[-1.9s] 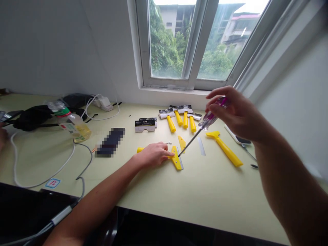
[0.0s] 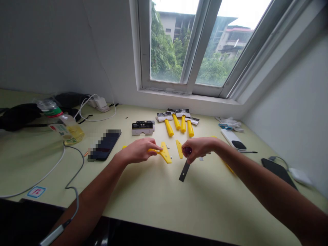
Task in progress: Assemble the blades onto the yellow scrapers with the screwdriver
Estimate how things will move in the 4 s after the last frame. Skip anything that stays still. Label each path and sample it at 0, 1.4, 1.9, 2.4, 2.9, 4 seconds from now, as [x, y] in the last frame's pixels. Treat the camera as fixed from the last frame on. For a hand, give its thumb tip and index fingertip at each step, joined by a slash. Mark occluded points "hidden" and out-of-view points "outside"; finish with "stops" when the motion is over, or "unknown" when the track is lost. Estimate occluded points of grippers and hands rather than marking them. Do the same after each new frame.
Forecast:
purple-handled screwdriver: [215, 150] [198, 152] [205, 150] [200, 149] [197, 147] hidden
yellow scraper handle: [145, 150] [140, 146] [139, 145] [139, 144] [139, 143] [141, 147]
yellow clamp plate: [166, 153] [161, 148] [160, 147] [159, 146] [160, 144] [159, 151]
left hand: [157, 152]/[164, 150] [152, 148]/[158, 146] [151, 147]/[158, 145] [150, 146]/[157, 143] [150, 144]/[157, 142] [151, 153]/[158, 150]
right hand: [190, 165]/[189, 157] [170, 147]/[169, 146] [173, 146]/[171, 145] [169, 147]/[170, 148] [167, 147]/[168, 149] unknown

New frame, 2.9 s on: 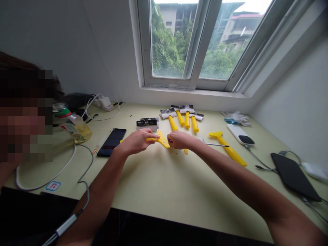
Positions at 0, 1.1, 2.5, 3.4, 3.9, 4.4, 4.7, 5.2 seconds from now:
purple-handled screwdriver: [201, 142] hidden [219, 147] [198, 148] [197, 146] [226, 145] [215, 145] [210, 147]
yellow scraper handle: [143, 140] [146, 144] [149, 143] [157, 144] [158, 144] [162, 157] stops
yellow clamp plate: [163, 141] [164, 147] [169, 144] [177, 144] [177, 145] [183, 159] stops
left hand: [154, 141]/[161, 138] [155, 150]/[163, 146] [160, 148]/[167, 143] [168, 149]/[174, 145] [168, 149]/[174, 145] [171, 161]/[182, 159] stops

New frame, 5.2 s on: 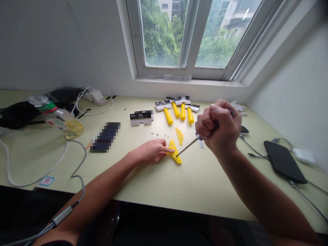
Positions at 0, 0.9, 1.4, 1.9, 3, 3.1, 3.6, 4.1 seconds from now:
purple-handled screwdriver: [199, 137] [198, 129] [183, 134] [191, 134] [217, 118] [218, 117] [217, 111] [211, 109]
yellow scraper handle: [154, 151] [154, 151] [152, 153] [152, 152] [150, 145] [150, 149] [152, 158] [152, 158]
left hand: [166, 154]/[175, 153] [166, 155]/[175, 153] [166, 155]/[175, 153] [165, 155]/[174, 152] [160, 148]/[169, 145] [160, 153]/[166, 148] [176, 149]/[178, 141] [178, 147]/[179, 144]
right hand: [210, 104]/[220, 119] [202, 107]/[207, 112] [185, 123]/[187, 121] [195, 123]/[200, 122] [243, 78]/[235, 80] [250, 75]/[240, 75] [277, 68]/[248, 66] [248, 70]/[239, 72]

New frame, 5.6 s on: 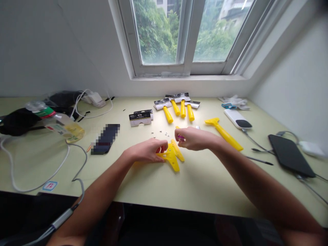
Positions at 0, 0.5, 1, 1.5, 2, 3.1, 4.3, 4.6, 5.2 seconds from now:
purple-handled screwdriver: [218, 149] [195, 142] [190, 138] [198, 143] [188, 137] [191, 129] [184, 131] [177, 133] [192, 155]
yellow scraper handle: [155, 157] [157, 150] [156, 150] [155, 153] [155, 153] [135, 145] [129, 139] [128, 138] [157, 143]
left hand: [165, 162]/[164, 154] [169, 155]/[176, 143] [168, 154]/[169, 144] [168, 156]/[168, 150] [170, 155]/[168, 144] [153, 133]/[147, 127] [143, 125]/[136, 121] [142, 125]/[136, 121] [160, 123]/[156, 117]
right hand: [181, 144]/[178, 142] [173, 142]/[175, 137] [173, 142]/[170, 142] [175, 147]/[175, 148] [172, 142]/[172, 141] [170, 132]/[170, 132] [157, 136]/[153, 132] [153, 135]/[151, 132] [153, 151]/[157, 137]

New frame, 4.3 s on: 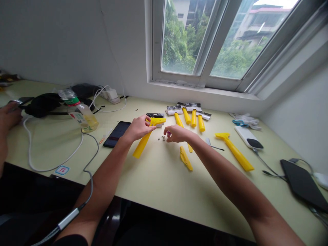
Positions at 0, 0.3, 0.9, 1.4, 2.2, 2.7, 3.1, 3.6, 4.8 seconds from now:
purple-handled screwdriver: [195, 141] [187, 141] [205, 165] [261, 152] [283, 162] [228, 153] [250, 141] [248, 144] [229, 160]
yellow scraper handle: [145, 139] [145, 138] [174, 147] [234, 144] [244, 154] stops
yellow clamp plate: [186, 159] [186, 159] [185, 159] [184, 159] [189, 159] [181, 149] [203, 143] [211, 143] [193, 142]
left hand: [157, 128]/[151, 123] [156, 127]/[150, 123] [176, 129]/[171, 122] [184, 153]/[186, 147] [189, 158]/[189, 160] [187, 145]/[187, 136] [183, 143]/[183, 140] [161, 123]/[162, 123] [181, 146]/[179, 150]
right hand: [168, 141]/[164, 136] [163, 139]/[161, 136] [167, 154]/[170, 141] [230, 147]/[230, 139] [246, 148]/[247, 148] [195, 143]/[193, 144] [217, 139]/[215, 139] [221, 139]/[216, 137] [197, 146]/[196, 145]

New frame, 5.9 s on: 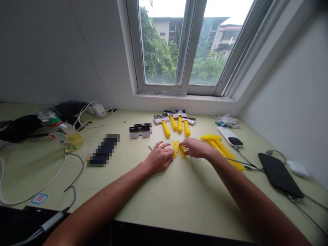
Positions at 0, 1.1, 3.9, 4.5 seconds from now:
purple-handled screwdriver: [215, 155] [217, 156] [193, 184] [193, 184]
yellow scraper with cardboard sleeve: [165, 126] [165, 126] hidden [168, 148]
left hand: [173, 158]/[176, 155] [180, 158]/[181, 146] [155, 143]/[157, 143] [165, 144]/[167, 142]

